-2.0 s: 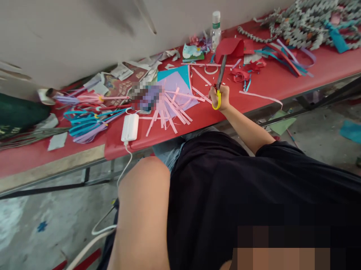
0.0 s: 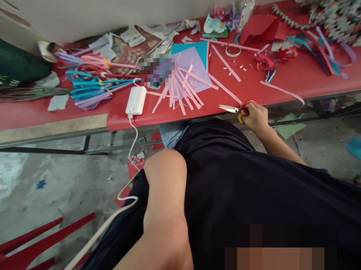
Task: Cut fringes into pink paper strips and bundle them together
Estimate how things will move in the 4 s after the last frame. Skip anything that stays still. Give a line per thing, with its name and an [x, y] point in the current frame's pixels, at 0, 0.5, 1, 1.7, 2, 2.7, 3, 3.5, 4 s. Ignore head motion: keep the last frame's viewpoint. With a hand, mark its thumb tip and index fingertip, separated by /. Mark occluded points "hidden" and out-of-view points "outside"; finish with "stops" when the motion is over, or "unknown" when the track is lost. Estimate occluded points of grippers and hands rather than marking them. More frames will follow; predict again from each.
scissors with yellow and red handles: [237, 111] [239, 113] [259, 102] [240, 112] [239, 112] [238, 110] [235, 110] stops
long pink paper strip: [226, 89] [226, 89] [226, 89] [214, 81] [210, 78] [215, 95] [212, 104] stops
black smartphone: [159, 73] [159, 73] [159, 73] [159, 73] [159, 73] [163, 67] stops
right hand: [244, 111]/[243, 110] [246, 113]/[246, 113] [251, 104]/[260, 105] [219, 126]/[232, 123] [218, 125]/[231, 123] [219, 122]/[231, 121] [216, 125]/[229, 123] stops

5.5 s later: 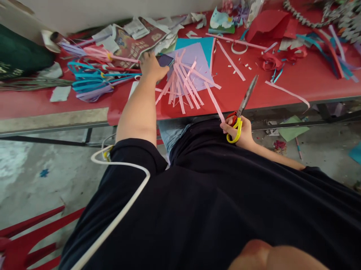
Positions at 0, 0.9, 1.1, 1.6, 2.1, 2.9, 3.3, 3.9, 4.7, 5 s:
scissors with yellow and red handles: [239, 113] [237, 100] [241, 96] [227, 111] [221, 117] [208, 127] [208, 127] [207, 126] [201, 123] [198, 123]
long pink paper strip: [215, 103] [213, 97] [212, 95] [195, 81] [183, 85] [172, 85] [168, 89] [173, 89] [167, 88] [163, 83]
black smartphone: [164, 62] [158, 69] stops
right hand: [218, 126]/[230, 126] [217, 114]/[229, 114] [217, 109]/[228, 111] [210, 125]/[221, 126] [219, 121]/[215, 130] [211, 147]/[211, 142] [211, 144]/[212, 142] [208, 144]/[214, 142] [200, 137]/[210, 139] [196, 139]/[202, 140]

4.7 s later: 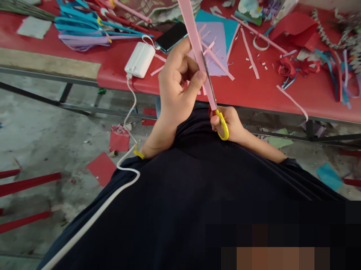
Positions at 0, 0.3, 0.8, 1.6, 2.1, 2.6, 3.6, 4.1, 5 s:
scissors with yellow and red handles: [215, 105] [212, 104] [211, 105] [208, 110] [207, 110] [208, 108] [210, 108] [210, 107] [227, 92]
long pink paper strip: [197, 46] [193, 40] [191, 35] [169, 32] [175, 35] [179, 35] [184, 38] [190, 39] [188, 42]
left hand: [210, 72]/[203, 38] [204, 71]/[195, 36] [204, 87]/[190, 48] [193, 68]/[188, 83] [194, 72]/[191, 86] [195, 71]/[192, 85] [198, 74]/[193, 86] [204, 83]/[196, 93] [202, 81]/[193, 95]
right hand: [213, 118]/[216, 126] [209, 119]/[208, 125] [210, 124]/[206, 125] [210, 133]/[206, 130] [209, 130]/[208, 131] [207, 126]/[204, 132] [211, 129]/[209, 130] [211, 123]/[203, 128] [208, 96]/[210, 109]

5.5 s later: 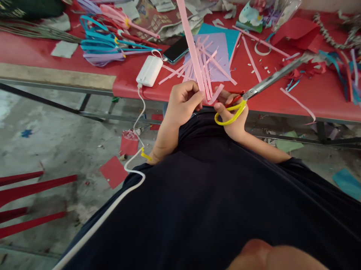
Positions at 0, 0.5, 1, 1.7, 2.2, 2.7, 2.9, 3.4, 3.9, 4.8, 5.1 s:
scissors with yellow and red handles: [245, 97] [236, 96] [229, 90] [222, 94] [213, 104] [208, 109] [207, 109] [209, 109] stops
long pink paper strip: [193, 52] [202, 55] [194, 75] [202, 64] [194, 62] [186, 56] [183, 55] [186, 57] [185, 56] [192, 56] [192, 58]
left hand: [209, 91]/[199, 102] [214, 95]/[205, 105] [213, 94]/[211, 99] [210, 92]/[208, 101] [203, 79]/[197, 93] [193, 68]/[189, 86] [189, 65]/[187, 83] [194, 70]/[191, 86] [194, 70]/[189, 85] [201, 74]/[196, 88] [200, 72]/[194, 87]
right hand: [216, 104]/[228, 104] [212, 108]/[224, 109] [212, 105]/[221, 108] [208, 111]/[218, 111] [212, 115]/[208, 119] [205, 136]/[206, 128] [206, 136]/[206, 129] [208, 127]/[205, 128] [208, 124]/[203, 128] [212, 126]/[203, 129] [211, 127]/[202, 129]

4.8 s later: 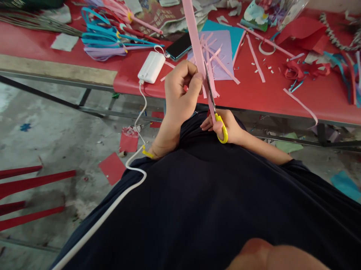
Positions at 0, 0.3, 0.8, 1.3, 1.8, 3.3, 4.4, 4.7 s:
scissors with yellow and red handles: [214, 108] [213, 108] [214, 107] [216, 106] [214, 105] [215, 105] [222, 106] [220, 105]
long pink paper strip: [197, 52] [197, 54] [200, 54] [199, 51] [198, 52] [203, 53] [203, 72] [191, 66]
left hand: [207, 71]/[200, 86] [205, 69]/[198, 85] [206, 76]/[200, 87] [210, 80]/[201, 91] [206, 77]/[199, 90] [212, 83]/[203, 99] [212, 78]/[213, 89] [202, 68]/[205, 81]
right hand: [215, 125]/[205, 127] [215, 125]/[204, 128] [215, 123]/[205, 129] [213, 120]/[205, 128] [212, 120]/[205, 127] [214, 118]/[211, 129] [203, 114]/[211, 122] [202, 116]/[211, 125]

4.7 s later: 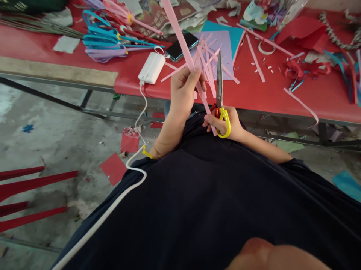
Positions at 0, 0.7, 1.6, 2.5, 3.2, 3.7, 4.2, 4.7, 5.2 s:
scissors with yellow and red handles: [219, 105] [217, 106] [217, 105] [221, 101] [218, 103] [211, 108] [214, 106] [218, 104] [218, 104]
long pink paper strip: [191, 66] [183, 80] [193, 91] [195, 89] [187, 74] [187, 66] [190, 68] [202, 91] [206, 89]
left hand: [201, 68]/[204, 81] [170, 52]/[177, 65] [184, 71]/[180, 66] [190, 80]/[195, 84] [183, 71]/[189, 85] [185, 68]/[189, 81] [187, 71]/[190, 80] [196, 73]/[195, 61] [200, 78]/[199, 72]
right hand: [201, 116]/[211, 125] [201, 118]/[211, 127] [200, 118]/[211, 126] [204, 113]/[210, 124] [217, 110]/[212, 121] [200, 125]/[204, 125] [200, 125]/[207, 123] [202, 120]/[210, 121] [203, 120]/[209, 120]

